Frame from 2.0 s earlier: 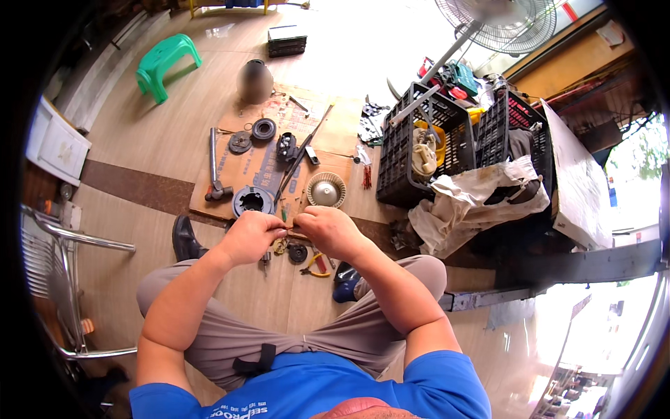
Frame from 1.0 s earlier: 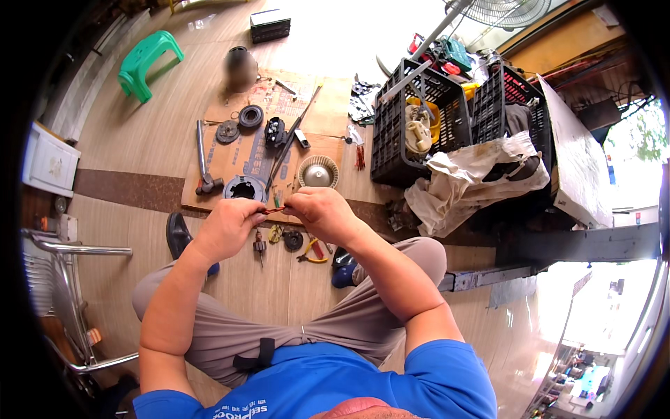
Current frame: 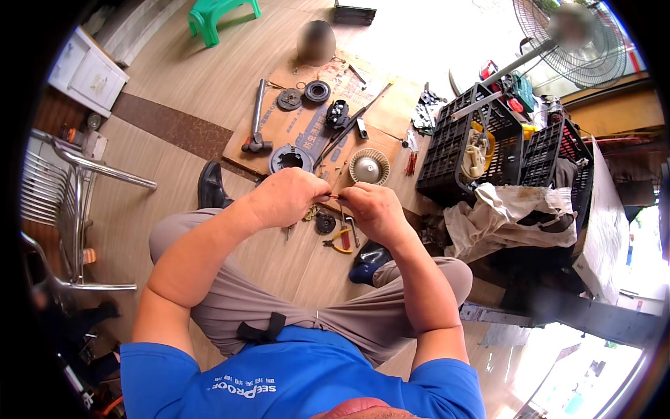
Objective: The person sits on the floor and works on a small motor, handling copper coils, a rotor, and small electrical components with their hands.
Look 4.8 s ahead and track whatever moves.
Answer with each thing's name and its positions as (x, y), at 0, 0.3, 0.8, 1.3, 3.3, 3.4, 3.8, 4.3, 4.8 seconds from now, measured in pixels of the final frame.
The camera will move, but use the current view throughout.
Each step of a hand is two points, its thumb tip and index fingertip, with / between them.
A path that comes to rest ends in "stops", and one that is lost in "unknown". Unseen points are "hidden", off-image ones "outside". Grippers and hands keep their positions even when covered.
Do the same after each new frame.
copper wire bundle: (334, 196) (332, 198) (339, 194) (341, 195) (336, 175) (333, 175) (342, 178) (340, 174) (348, 175)
left hand: (323, 199)/(321, 196) (328, 198)/(323, 198) (325, 196)/(326, 204) (331, 198)/(332, 195) (332, 174)/(335, 185) (330, 175)/(334, 185) (334, 180)/(337, 183) (335, 179)/(333, 183) (337, 177)/(340, 186)
right hand: (343, 205)/(346, 200) (338, 208)/(342, 202) (352, 199)/(351, 186) (347, 203)/(349, 195) (341, 172)/(339, 174) (339, 173)/(338, 176) (349, 169)/(345, 174) (351, 170)/(347, 173) (354, 171)/(347, 170)

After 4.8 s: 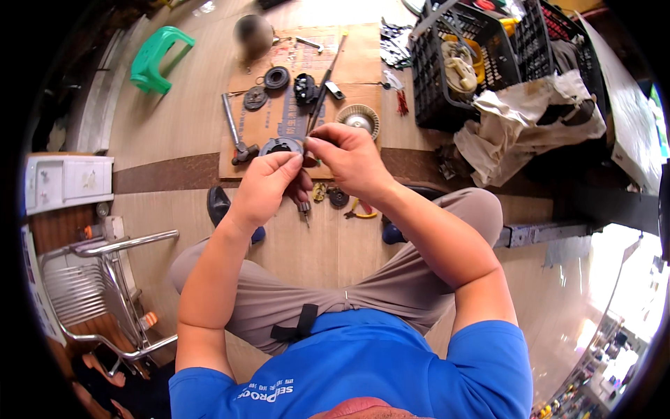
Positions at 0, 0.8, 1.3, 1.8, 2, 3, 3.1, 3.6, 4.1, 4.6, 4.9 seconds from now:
left hand: (295, 157)/(305, 164) (298, 156)/(308, 162) (300, 158)/(300, 154) (295, 156)/(314, 166) (300, 158)/(313, 167) (296, 154)/(309, 162) (296, 153)/(309, 161) (303, 162)/(311, 164) (308, 167)/(306, 165) (305, 163)/(319, 173) (306, 160)/(308, 164)

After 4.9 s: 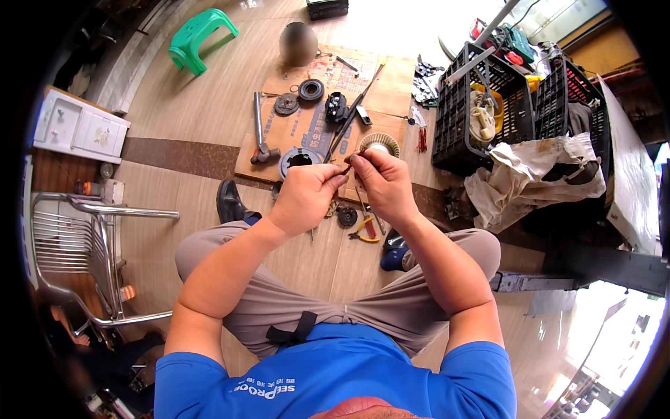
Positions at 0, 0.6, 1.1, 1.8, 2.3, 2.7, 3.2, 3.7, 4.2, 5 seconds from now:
left hand: (344, 174)/(343, 178) (340, 176)/(341, 182) (341, 181)/(352, 188) (342, 177)/(350, 183) (342, 177)/(344, 181) (339, 175)/(337, 169) (339, 176)/(340, 177) (335, 173)/(344, 184) (340, 174)/(340, 165) (335, 174)/(343, 181)

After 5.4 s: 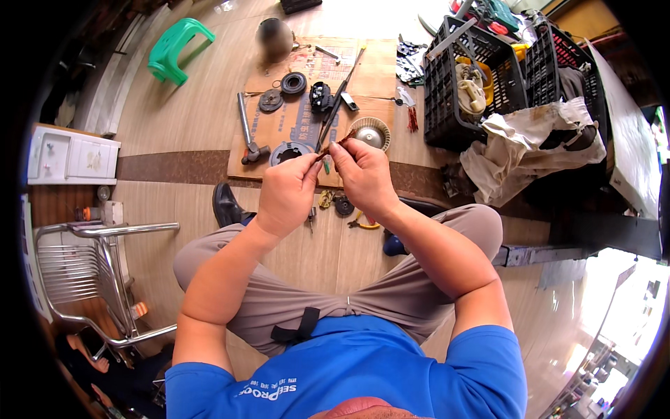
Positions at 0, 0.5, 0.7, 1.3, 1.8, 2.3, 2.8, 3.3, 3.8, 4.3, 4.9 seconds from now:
left hand: (317, 162)/(322, 157) (316, 167)/(329, 176) (318, 165)/(319, 160) (313, 164)/(329, 179) (321, 169)/(319, 160) (321, 169)/(325, 180) (318, 164)/(326, 172) (321, 171)/(317, 172) (320, 165)/(332, 179) (319, 164)/(319, 165) (319, 167)/(324, 175)

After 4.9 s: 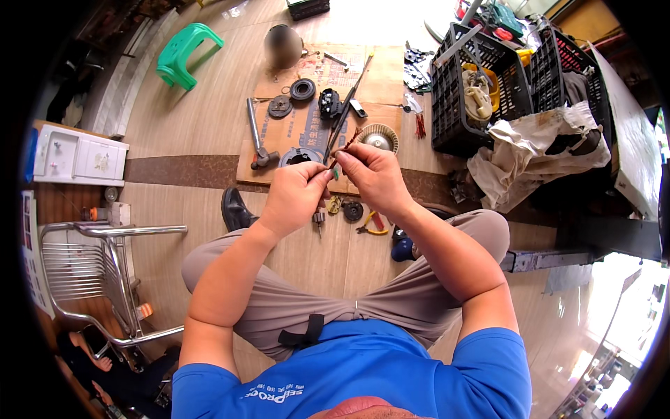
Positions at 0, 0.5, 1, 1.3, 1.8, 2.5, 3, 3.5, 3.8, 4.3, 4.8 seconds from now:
copper wire bundle: (339, 155) (340, 156) (342, 151) (345, 146) (349, 145) (346, 143) stops

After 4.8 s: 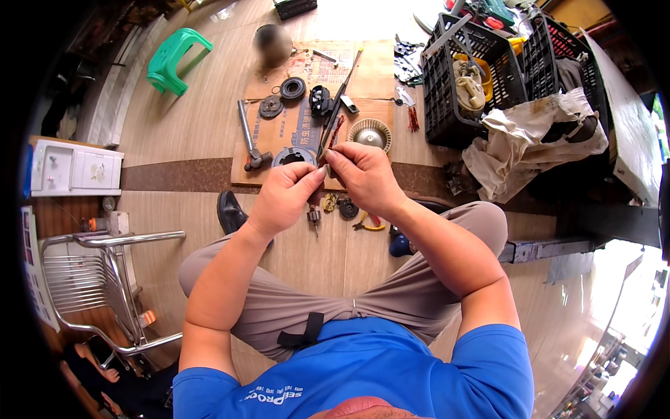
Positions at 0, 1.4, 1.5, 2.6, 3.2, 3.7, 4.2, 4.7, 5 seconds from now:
copper wire bundle: (332, 141) (334, 149) (333, 150) (334, 146) (336, 144) (335, 146) (311, 188) (308, 176) (308, 178)
left hand: (321, 173)/(323, 186) (317, 173)/(312, 173) (316, 173)/(311, 173) (315, 171)/(328, 187) (324, 173)/(323, 182) (323, 176)/(316, 172) (308, 167)/(326, 171) (300, 157)/(303, 158) (297, 158)/(311, 158)
right hand: (328, 155)/(325, 160) (325, 161)/(326, 165) (325, 161)/(326, 165) (327, 159)/(321, 169) (330, 155)/(324, 163) (328, 159)/(325, 166) (310, 209)/(319, 217) (311, 192)/(317, 189) (317, 194)/(325, 196)

